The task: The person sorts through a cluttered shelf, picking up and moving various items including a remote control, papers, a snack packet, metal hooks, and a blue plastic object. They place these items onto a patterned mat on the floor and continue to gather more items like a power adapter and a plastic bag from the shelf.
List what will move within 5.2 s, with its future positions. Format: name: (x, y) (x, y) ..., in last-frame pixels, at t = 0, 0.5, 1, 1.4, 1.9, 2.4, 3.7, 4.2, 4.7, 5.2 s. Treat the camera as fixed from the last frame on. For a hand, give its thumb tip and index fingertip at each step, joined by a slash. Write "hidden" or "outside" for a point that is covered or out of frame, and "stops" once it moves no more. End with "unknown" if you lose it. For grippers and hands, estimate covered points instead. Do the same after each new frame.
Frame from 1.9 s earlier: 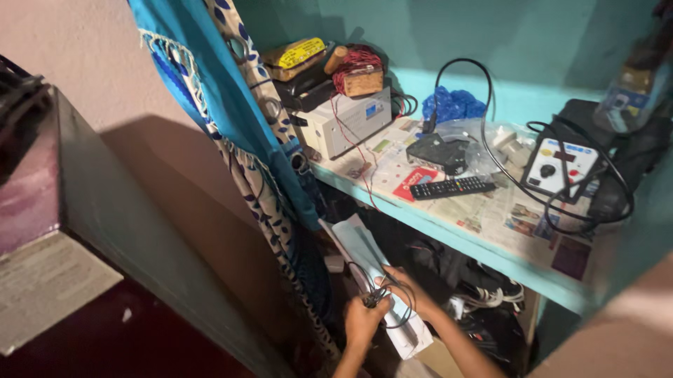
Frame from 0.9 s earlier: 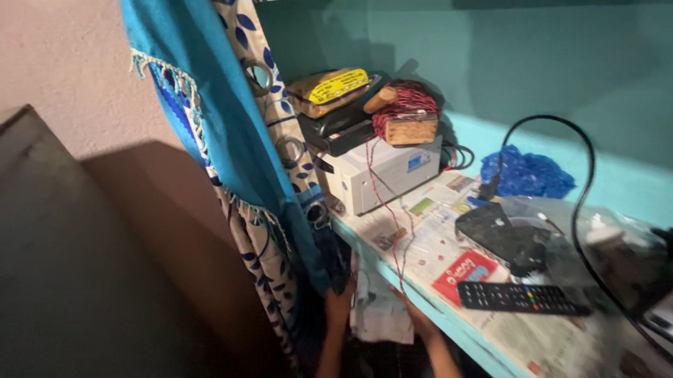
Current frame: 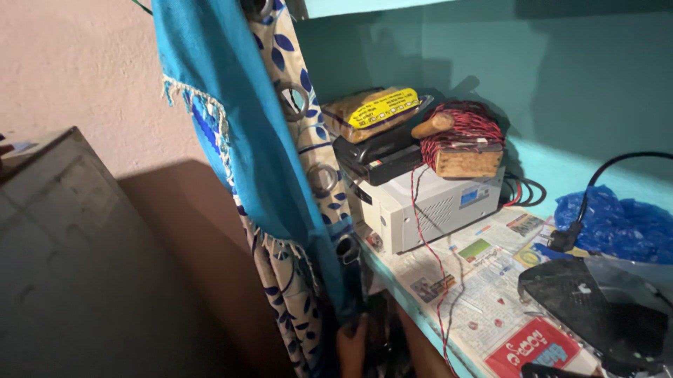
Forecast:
white paper packet: (375, 281) (383, 293) (402, 294) stops
black power adapter with thin cable: (355, 329) (349, 330) (363, 359) outside outside outside (506, 264) (511, 255) (519, 258) (521, 259)
black remote control: (552, 373) (552, 373) (552, 373) (552, 373) (619, 377) outside outside stops
clear zip bag: (631, 289) (631, 289) (631, 289) (631, 289) (631, 289) (631, 289) (643, 288) outside outside (670, 268)
left hand: (366, 313)/(359, 323) (361, 321)/(362, 327) (372, 346)/(378, 356) (424, 372)/outside outside outside (520, 260)/(523, 272) (524, 253)/(525, 268) (537, 256)/(538, 277) (540, 257)/(547, 277)
right hand: (377, 288)/(389, 266) (382, 313)/(395, 287) (386, 348)/(399, 313) outside outside outside outside/(670, 275) outside outside outside

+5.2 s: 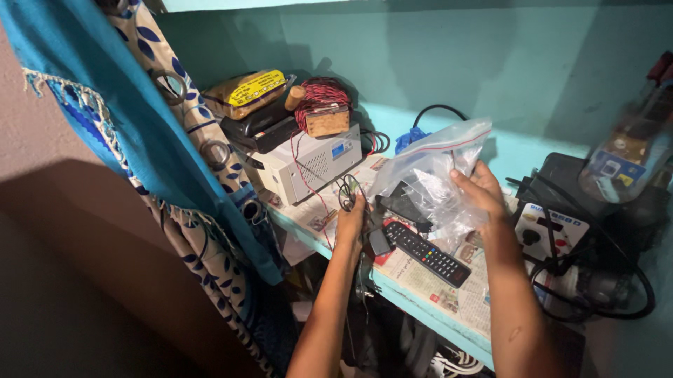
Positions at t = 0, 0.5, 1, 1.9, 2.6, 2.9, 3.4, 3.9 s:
clear zip bag: (436, 181) (385, 216) (370, 217) (366, 213) (366, 217) (366, 217) (368, 216) (375, 220)
black set-top box: (405, 205) (405, 205) (405, 205) (405, 205) (405, 205) (400, 203) (400, 199) (436, 139)
left hand: (361, 194)/(367, 206) (386, 198)/(378, 212) (359, 206)/(359, 214) (355, 205)/(353, 213) (359, 208)/(356, 217) (361, 208)/(359, 217) (359, 208)/(358, 218) (363, 206)/(365, 211)
right hand: (452, 174)/(456, 157) (384, 206)/(386, 192) (404, 198)/(403, 182) (400, 199)/(395, 185) (429, 195)/(429, 192) (411, 195)/(430, 200) (412, 187)/(422, 185) (474, 137)/(467, 140)

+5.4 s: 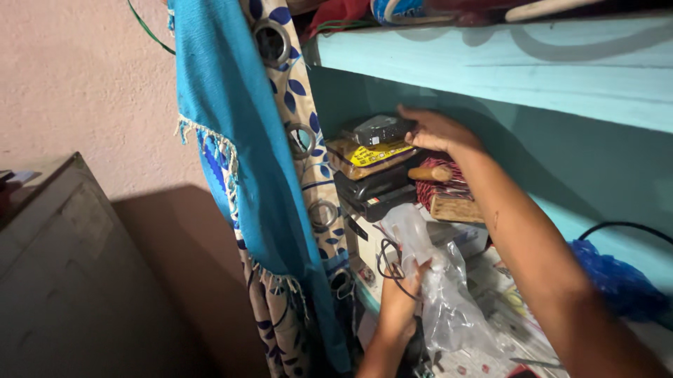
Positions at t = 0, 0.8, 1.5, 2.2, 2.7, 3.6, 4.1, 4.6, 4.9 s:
black power adapter with thin cable: (393, 265) (433, 276) (401, 267) (403, 267) (408, 270) (398, 272) (397, 279) (404, 274) (410, 275)
clear zip bag: (436, 278) (465, 292) (439, 276) (444, 276) (447, 277) (441, 279) (440, 280) (447, 280) (452, 281)
blue plastic bag: (615, 281) (615, 281) (586, 270) (550, 280) (499, 281) (580, 355) stops
flat printed plastic packet: (577, 323) (577, 323) (577, 323) (577, 323) (577, 323) (567, 293) (520, 291) (538, 299) (538, 299)
neon yellow-handled tool: (625, 371) (625, 371) (625, 371) (625, 371) (625, 371) (625, 371) (625, 371) (589, 301) (595, 340)
left hand: (413, 261)/(413, 246) (455, 284)/(454, 279) (427, 262)/(431, 260) (430, 262)/(432, 256) (435, 264)/(433, 252) (423, 265)/(424, 253) (425, 268)/(426, 264) (433, 267)/(437, 268) (436, 267)/(443, 263)
right hand: (403, 108)/(401, 114) (527, 200)/(513, 202) (566, 308)/(575, 280) (551, 246)/(540, 256) (493, 279)/(490, 286) (592, 267)/(583, 263) (534, 297)/(524, 286) (580, 312)/(584, 313) (582, 362)/(593, 345)

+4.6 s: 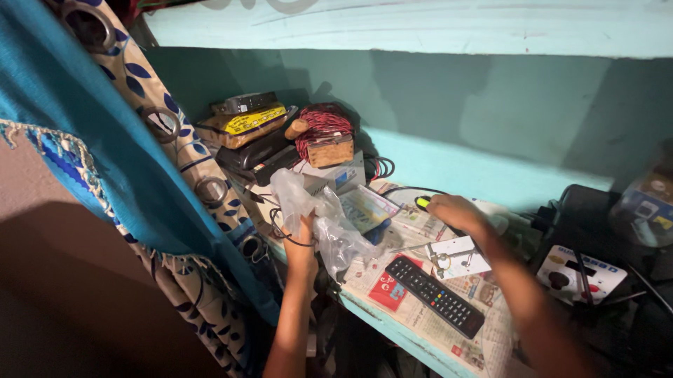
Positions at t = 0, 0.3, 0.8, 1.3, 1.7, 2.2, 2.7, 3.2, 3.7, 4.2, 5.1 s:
clear zip bag: (321, 220) (327, 220) (324, 224) (327, 223) (326, 225) (327, 229) (333, 225) (335, 227) (316, 222) (303, 219) (302, 220)
neon yellow-handled tool: (424, 203) (426, 228) (433, 212) (467, 193) (438, 199) (452, 183) (457, 235) (462, 239) (432, 197) (433, 201) (434, 209)
bundled black cable: (438, 222) (438, 222) (438, 222) (438, 222) (436, 211) (456, 201) (452, 240) (460, 243) (432, 193) (429, 199) (453, 225)
left hand: (306, 214)/(313, 214) (311, 213)/(319, 209) (310, 217)/(307, 211) (312, 216)/(314, 213) (310, 220)/(309, 215) (310, 222)/(308, 217) (315, 221)/(314, 216) (320, 221)/(321, 218) (304, 215)/(303, 215) (292, 211)/(296, 220) (294, 213)/(294, 225)
right hand: (426, 213)/(431, 213) (429, 246)/(435, 233) (423, 223)/(423, 217) (455, 204)/(447, 200) (440, 209)/(438, 208) (441, 197)/(448, 193) (472, 263)/(469, 247) (472, 261)/(480, 240) (440, 210)/(442, 206) (443, 215)/(445, 206) (442, 227)/(449, 220)

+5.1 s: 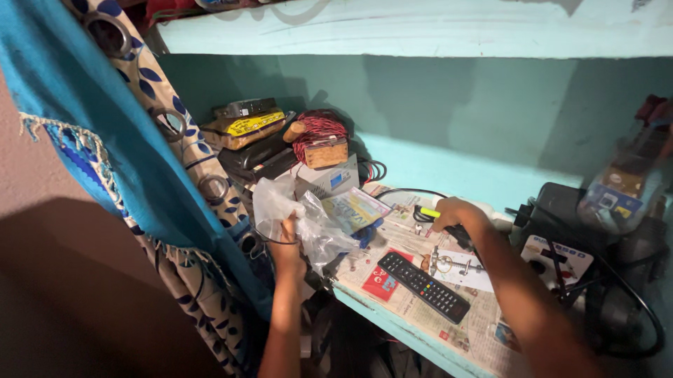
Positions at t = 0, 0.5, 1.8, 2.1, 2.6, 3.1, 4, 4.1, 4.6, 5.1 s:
black power adapter with thin cable: (274, 232) (280, 234) (271, 250) (259, 258) (263, 274) (250, 312) (267, 290) (272, 287) (258, 300) (261, 303)
clear zip bag: (300, 220) (306, 220) (288, 232) (278, 240) (282, 259) (270, 290) (288, 271) (293, 268) (279, 277) (284, 281)
blue plastic bag: (365, 234) (365, 234) (365, 234) (365, 234) (365, 234) (365, 234) (365, 234) (365, 234) (337, 230) (376, 218)
flat printed plastic packet: (355, 209) (355, 209) (355, 209) (355, 209) (355, 209) (349, 204) (372, 198) stops
neon yellow-handled tool: (429, 212) (424, 210) (471, 199) (423, 242) (410, 244) (346, 233) (409, 203) (402, 207) (359, 207) (418, 185)
bundled black cable: (447, 226) (440, 229) (478, 220) (410, 247) (397, 243) (334, 235) (416, 215) (411, 218) (355, 211) (424, 203)
left hand: (292, 213)/(292, 224) (296, 216)/(298, 223) (276, 227)/(283, 224) (266, 232)/(270, 228) (271, 251)/(269, 241) (256, 286)/(261, 276) (275, 262)/(277, 257) (281, 259)/(282, 254) (266, 273)/(268, 264) (269, 273)/(271, 263)
right hand: (436, 230)/(443, 223) (421, 228)/(430, 221) (452, 218)/(456, 223) (421, 272)/(429, 267) (405, 269)/(410, 245) (358, 247)/(355, 238) (406, 226)/(417, 226) (397, 234)/(408, 228) (356, 227)/(372, 222) (402, 209)/(415, 209)

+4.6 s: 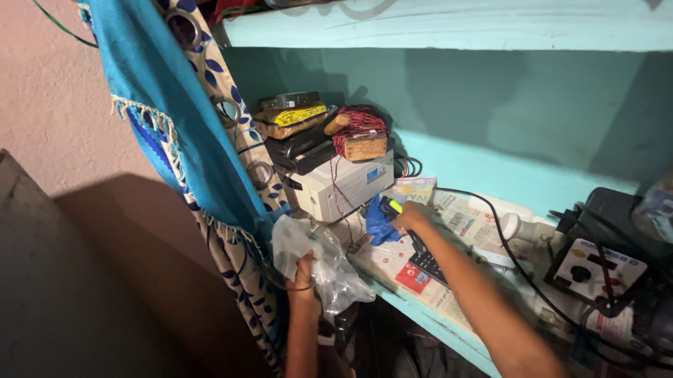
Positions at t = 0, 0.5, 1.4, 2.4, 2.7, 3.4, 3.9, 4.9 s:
black power adapter with thin cable: (298, 281) (301, 284) (327, 298) outside outside hidden hidden hidden
clear zip bag: (319, 262) (324, 267) (361, 288) outside outside hidden hidden hidden
blue plastic bag: (382, 220) (424, 209) (463, 275) hidden hidden hidden hidden hidden
neon yellow-handled tool: (395, 207) (458, 189) (530, 202) hidden hidden hidden hidden hidden
bundled black cable: (391, 210) (463, 207) (513, 191) hidden hidden hidden hidden hidden
left hand: (307, 257)/(309, 250) (312, 257)/(312, 249) (346, 275)/(352, 273) outside outside unknown
right hand: (391, 226)/(407, 223) (440, 211)/(453, 213) (543, 214)/(550, 202) unknown

